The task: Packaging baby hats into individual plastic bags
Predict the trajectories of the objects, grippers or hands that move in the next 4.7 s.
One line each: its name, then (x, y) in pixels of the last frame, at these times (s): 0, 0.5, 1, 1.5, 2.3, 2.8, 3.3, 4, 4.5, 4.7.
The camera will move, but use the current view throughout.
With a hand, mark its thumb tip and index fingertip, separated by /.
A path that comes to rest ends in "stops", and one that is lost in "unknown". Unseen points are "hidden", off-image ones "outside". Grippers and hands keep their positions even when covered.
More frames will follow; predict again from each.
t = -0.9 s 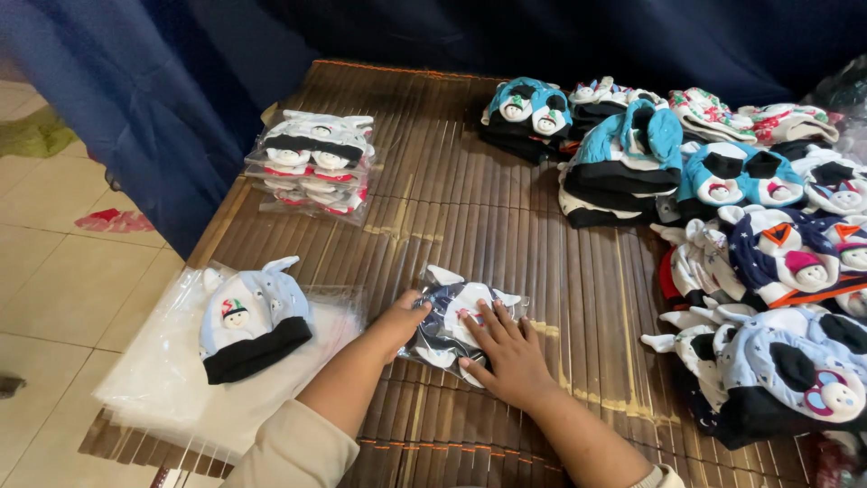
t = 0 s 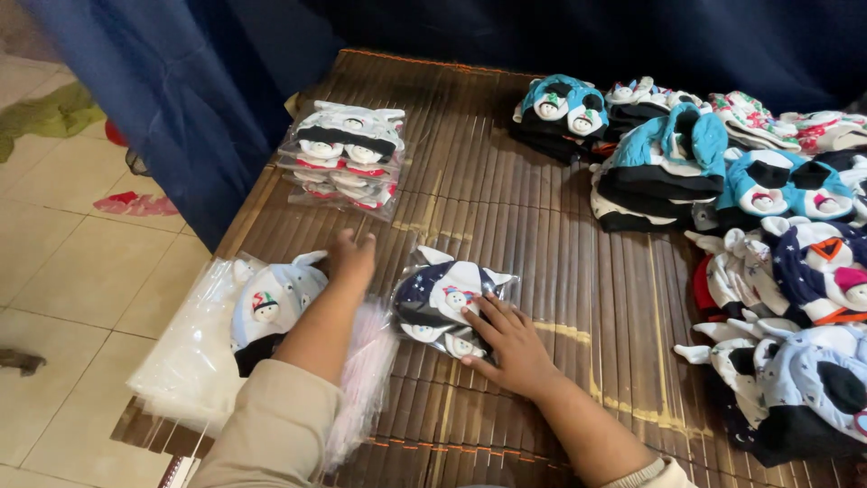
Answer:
bagged navy and white baby hat set: (448, 305) (448, 305) (448, 305) (448, 305) (448, 305) (448, 305) (448, 305) (466, 300) (389, 206) (363, 177)
stack of bagged white baby hats: (345, 153) (345, 153) (346, 149) (361, 126) (374, 93) (385, 99) stops
left hand: (368, 232)/(351, 230) (267, 180)/(296, 202) (341, 139)/(334, 163) (354, 132)/(323, 151) (366, 86)/(348, 114) (355, 102)/(331, 121) (432, 312)/(430, 308) (454, 315)/(458, 308) (376, 217)/(379, 215) (343, 188)/(348, 187)
right hand: (459, 362)/(461, 310) (464, 361)/(467, 311) (460, 359)/(465, 309) (458, 361)/(461, 314) (458, 356)/(460, 313) (457, 367)/(464, 310) (463, 363)/(465, 315) (475, 361)/(478, 318) (529, 348)/(540, 311) (525, 354)/(538, 314)

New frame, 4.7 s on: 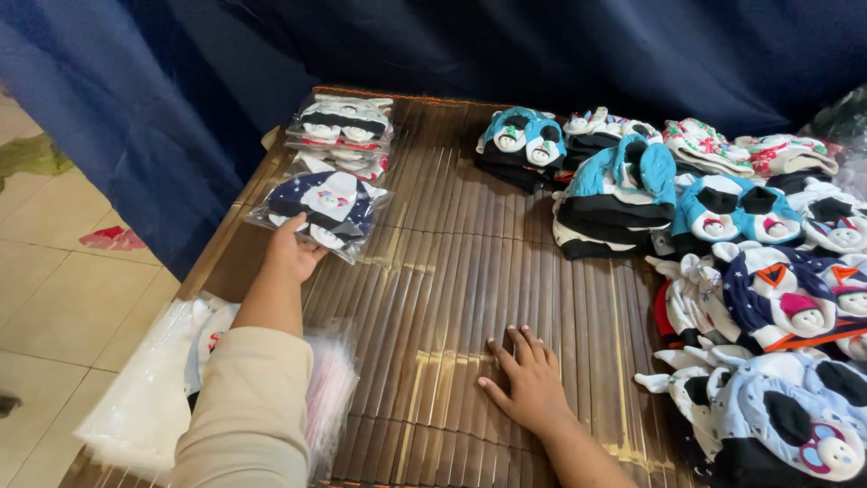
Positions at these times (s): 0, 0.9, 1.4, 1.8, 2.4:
left hand: (301, 218)/(309, 217) (295, 221)/(270, 238) (344, 224)/(299, 204) (363, 243)/(331, 212) (445, 279)/(427, 241)

